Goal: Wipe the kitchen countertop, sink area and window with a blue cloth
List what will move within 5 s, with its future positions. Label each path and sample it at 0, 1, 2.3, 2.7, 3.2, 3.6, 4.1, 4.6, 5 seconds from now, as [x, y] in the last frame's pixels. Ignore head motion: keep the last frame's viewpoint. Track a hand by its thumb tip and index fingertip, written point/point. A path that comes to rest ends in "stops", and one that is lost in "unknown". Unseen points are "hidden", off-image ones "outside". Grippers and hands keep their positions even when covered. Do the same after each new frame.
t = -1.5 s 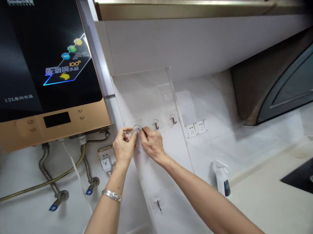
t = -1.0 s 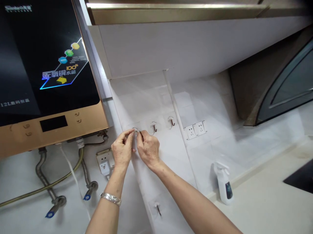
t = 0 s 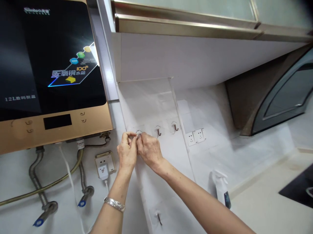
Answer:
left hand: [136, 137]/[135, 137] [137, 136]/[135, 137] [137, 137]/[139, 133] [137, 137]/[139, 134] [137, 136]/[137, 135] [137, 137]/[137, 136] [137, 137]/[137, 136] [137, 140]/[138, 133] [138, 143]/[139, 137]

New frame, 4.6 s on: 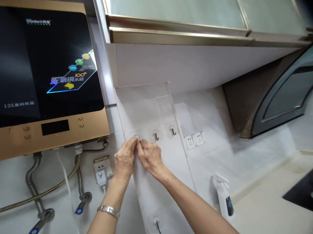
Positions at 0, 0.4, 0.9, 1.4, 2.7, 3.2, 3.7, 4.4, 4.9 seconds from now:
left hand: [135, 145]/[136, 138] [135, 148]/[137, 142] [135, 151]/[137, 142] [135, 148]/[138, 142] [140, 142]/[135, 146] [145, 139]/[142, 149] [146, 140]/[141, 150] [140, 144]/[139, 151] [141, 146]/[140, 149]

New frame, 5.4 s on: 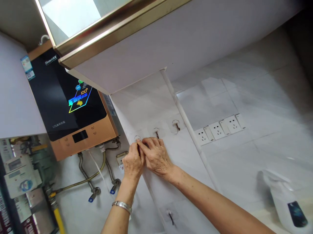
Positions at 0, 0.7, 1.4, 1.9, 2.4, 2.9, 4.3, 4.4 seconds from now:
left hand: [140, 147]/[138, 147] [139, 146]/[138, 147] [139, 146]/[140, 149] [131, 146]/[134, 140] [135, 144]/[137, 140] [136, 143]/[139, 139] [132, 143]/[133, 142] [132, 143]/[133, 142]
right hand: [143, 151]/[137, 140] [150, 155]/[140, 143] [142, 148]/[139, 143] [141, 144]/[142, 145] [140, 145]/[143, 147] stops

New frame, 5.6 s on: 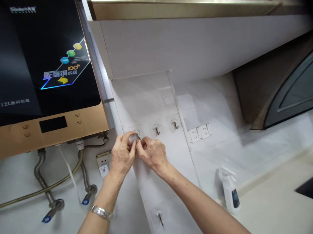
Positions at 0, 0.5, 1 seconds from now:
small metal hook: [138, 136] [140, 148] outside
left hand: [135, 141]/[136, 134] [134, 146]/[133, 135] [136, 163]/[134, 153]
right hand: [139, 141]/[140, 147] [147, 152]/[148, 156] [159, 164]/[160, 168]

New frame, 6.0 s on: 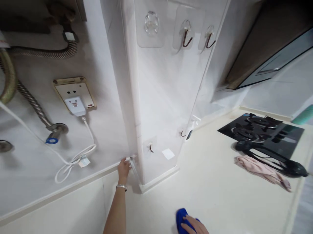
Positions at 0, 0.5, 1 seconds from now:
left hand: [127, 162]/[126, 158] [161, 181]/[163, 168] [168, 151]/[169, 133]

